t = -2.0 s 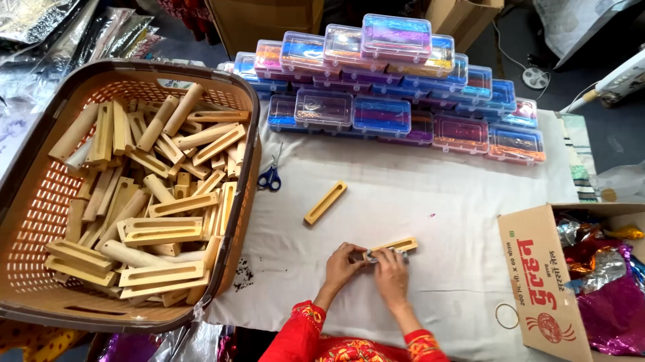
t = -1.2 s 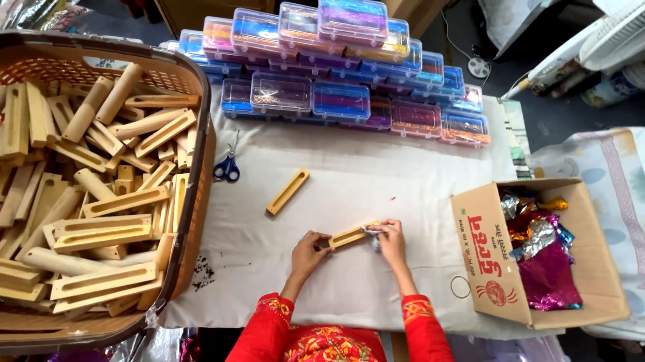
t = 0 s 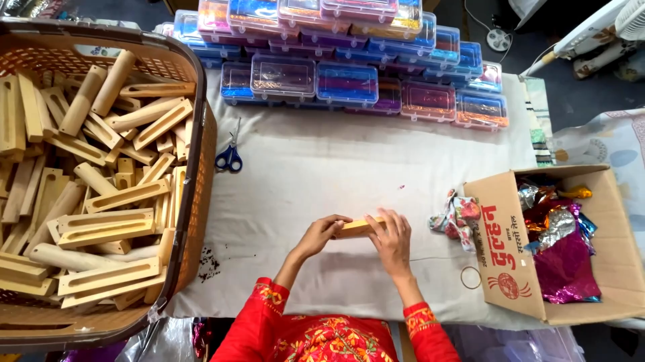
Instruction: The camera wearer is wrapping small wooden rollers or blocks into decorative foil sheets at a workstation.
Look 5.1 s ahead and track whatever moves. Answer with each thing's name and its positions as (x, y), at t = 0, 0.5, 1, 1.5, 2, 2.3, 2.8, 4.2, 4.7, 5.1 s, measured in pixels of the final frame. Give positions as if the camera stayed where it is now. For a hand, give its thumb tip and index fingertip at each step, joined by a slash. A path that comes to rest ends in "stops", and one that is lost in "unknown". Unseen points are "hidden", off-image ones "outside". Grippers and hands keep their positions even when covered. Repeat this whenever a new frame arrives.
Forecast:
slotted wooden block: (357, 234) (352, 233) (360, 228) (356, 221) (349, 226) (349, 226) (349, 226) hidden hidden hidden
slotted wooden block: (358, 226) (352, 224) (360, 221) (358, 213) (357, 204) stops
left hand: (342, 222)/(349, 222) (336, 234)/(339, 218) (332, 227)/(335, 217) (328, 215)/(330, 197) (308, 268)/(310, 243) (309, 280)/(308, 265) (320, 278)/(325, 251) (317, 267)/(321, 242) (316, 263)/(318, 240) (321, 259)/(324, 236)
right hand: (371, 234)/(369, 212) (367, 234)/(361, 215) (379, 230)/(378, 215) (374, 225)/(375, 211) (380, 247)/(392, 231) (379, 254)/(384, 236) (369, 253)/(376, 232) (363, 285)/(366, 269) (416, 276)/(427, 264) (419, 273)/(424, 260)

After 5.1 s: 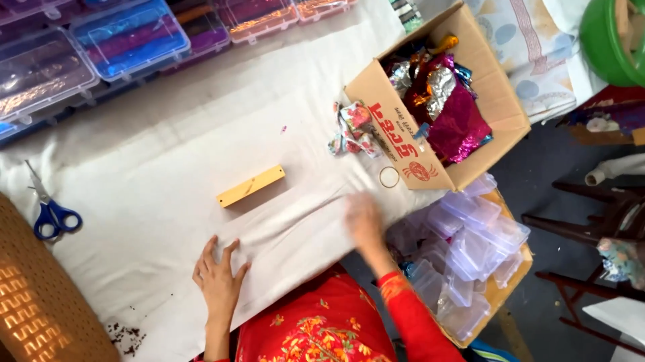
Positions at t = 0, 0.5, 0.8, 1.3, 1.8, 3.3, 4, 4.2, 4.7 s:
magenta and silver foil sheet: (458, 123) (458, 123) (458, 123) (458, 123) (458, 123) (452, 106) (459, 143) (441, 129) (269, 211)
left hand: (248, 266)/(235, 243) (275, 251)/(264, 230) (294, 247)/(284, 221) (320, 245)/(307, 207) (321, 245)/(308, 207) (328, 246)/(309, 201) (303, 248)/(267, 219) (298, 249)/(260, 221) (274, 254)/(217, 233)
right hand: (347, 213)/(346, 198) (448, 222)/(441, 187) (377, 208)/(375, 187) (345, 230)/(334, 221) (395, 207)/(369, 190) (422, 141)/(424, 115) (486, 126)/(480, 113) (467, 122)/(453, 105) (297, 188)/(284, 184)

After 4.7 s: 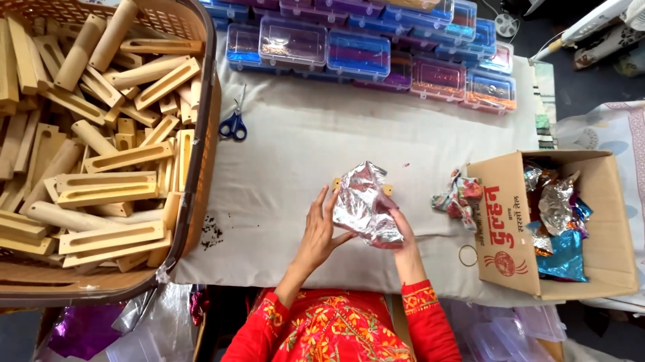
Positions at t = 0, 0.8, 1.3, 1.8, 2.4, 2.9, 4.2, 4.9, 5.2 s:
slotted wooden block: hidden hidden hidden (382, 194) (339, 221) hidden (344, 206) hidden hidden
slotted wooden block: (363, 187) (363, 187) (358, 181) (385, 188) (340, 212) hidden (345, 199) hidden hidden
magenta and silver foil sheet: (365, 205) (324, 185) (309, 200) (335, 193) (347, 187) (359, 197) (351, 187) (347, 182) (351, 193)
left hand: (354, 234)/(334, 189) (302, 195)/(301, 191) (298, 219)/(304, 207) (330, 213)/(331, 193) (330, 198)/(331, 191) (326, 217)/(328, 209) (327, 210)/(329, 194) (328, 206)/(323, 199) (328, 196)/(318, 188)
right hand: (388, 207)/(377, 198) (374, 195)/(386, 164) (365, 193)/(363, 173) (383, 203)/(393, 188) (352, 224)/(353, 206) (351, 218)/(353, 202) (352, 215)/(358, 195) (358, 202)/(360, 196) (360, 196)/(361, 189)

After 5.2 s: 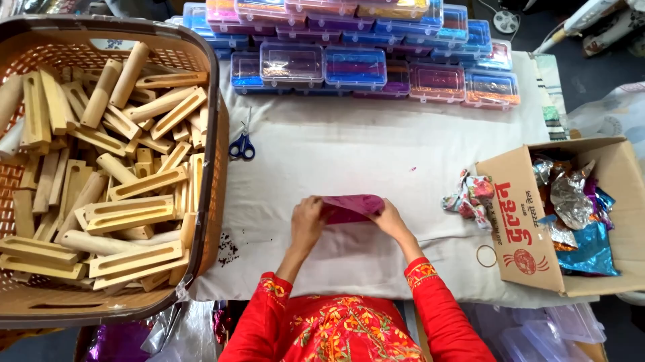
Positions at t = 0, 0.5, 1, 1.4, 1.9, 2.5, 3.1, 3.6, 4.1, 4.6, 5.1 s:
left hand: (331, 212)/(322, 206) (335, 223)/(336, 222) (335, 223)/(338, 214) (338, 227)/(337, 219) (334, 224)/(330, 212) (329, 217)/(323, 209) (326, 225)/(325, 206) (329, 225)/(318, 201) (327, 217)/(319, 205) (322, 207)/(316, 205) (319, 208)/(312, 207)
right hand: (364, 210)/(365, 204) (368, 211)/(370, 202) (354, 227)/(357, 208) (358, 228)/(357, 209) (354, 226)/(356, 208) (355, 219)/(357, 204) (355, 222)/(364, 205) (363, 225)/(370, 208) (364, 222)/(371, 205) (365, 211)/(375, 196) (364, 212)/(377, 192)

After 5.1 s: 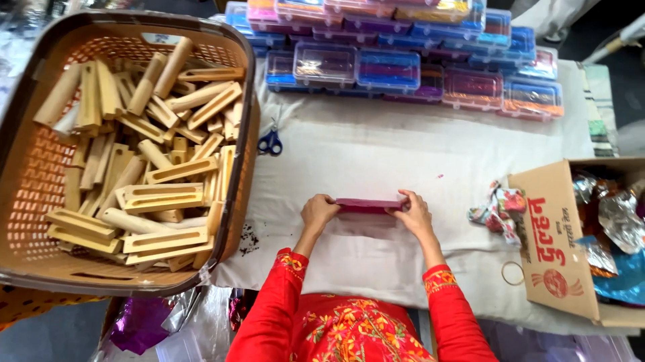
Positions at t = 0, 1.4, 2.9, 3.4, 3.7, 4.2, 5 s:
floral cloth rag: (498, 209) (498, 209) (498, 209) (498, 209) (498, 209) (498, 209) (479, 220)
magenta and silver foil sheet: (369, 206) (369, 208) (374, 199) (348, 171) (345, 168) (337, 174) (337, 174)
left hand: (340, 205)/(333, 203) (354, 215)/(354, 204) (353, 206)/(352, 196) (330, 187)/(326, 177) (326, 183)/(321, 177) (367, 264)/(358, 231) (371, 285)/(366, 245)
right hand: (386, 211)/(400, 192) (382, 212)/(381, 208) (414, 217)/(428, 203) (414, 216)/(428, 203) (414, 217)/(427, 205) (411, 219)/(424, 207) (486, 214)/(483, 207)

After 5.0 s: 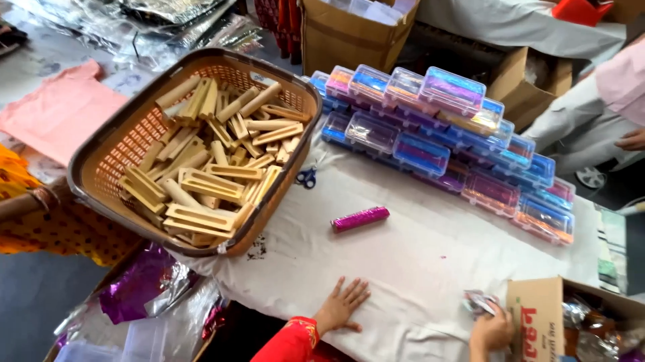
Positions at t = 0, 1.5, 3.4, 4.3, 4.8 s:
floral cloth rag: (482, 305) (390, 282) (411, 271) (404, 264) (400, 260)
left hand: (361, 334)/(369, 291) (301, 268)/(295, 245) (261, 159)/(255, 143) (275, 160)/(271, 147) (314, 157)/(302, 139)
right hand: (491, 309)/(490, 302) (391, 290)/(397, 280) (416, 269)/(421, 266) (410, 270)/(413, 265) (406, 273)/(411, 262)

